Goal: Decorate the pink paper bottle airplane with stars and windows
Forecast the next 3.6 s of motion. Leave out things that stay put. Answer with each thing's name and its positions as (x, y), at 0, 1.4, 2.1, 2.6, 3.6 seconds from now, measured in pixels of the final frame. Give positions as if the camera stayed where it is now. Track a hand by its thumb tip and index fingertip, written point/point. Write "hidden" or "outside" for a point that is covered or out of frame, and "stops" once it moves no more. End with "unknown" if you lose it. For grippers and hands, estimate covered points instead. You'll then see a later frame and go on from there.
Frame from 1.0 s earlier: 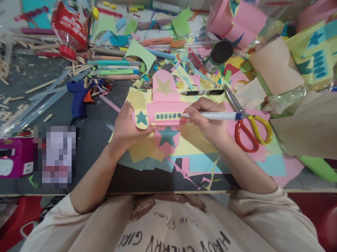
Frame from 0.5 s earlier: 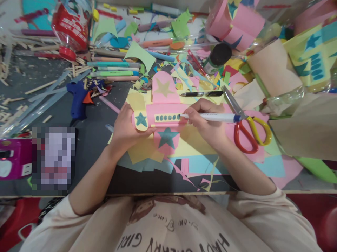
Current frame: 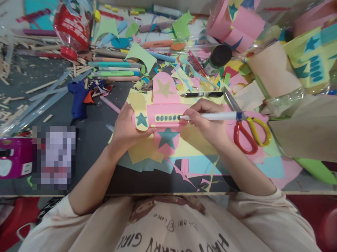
pink paper bottle airplane: (170, 114) (170, 114) (177, 108) stops
white marker with blue end: (212, 116) (209, 117) (226, 116) (216, 131) (190, 139)
translucent blue marker cap: (110, 128) (110, 128) (112, 131) (113, 133) (163, 138)
left hand: (157, 129)/(144, 109) (157, 129)/(144, 109) (148, 125)/(141, 98) (120, 133)/(122, 128) (169, 139)/(170, 139)
right hand: (185, 110)/(192, 122) (183, 111)/(193, 122) (198, 107)/(192, 111) (210, 132)/(196, 126) (189, 140)/(183, 136)

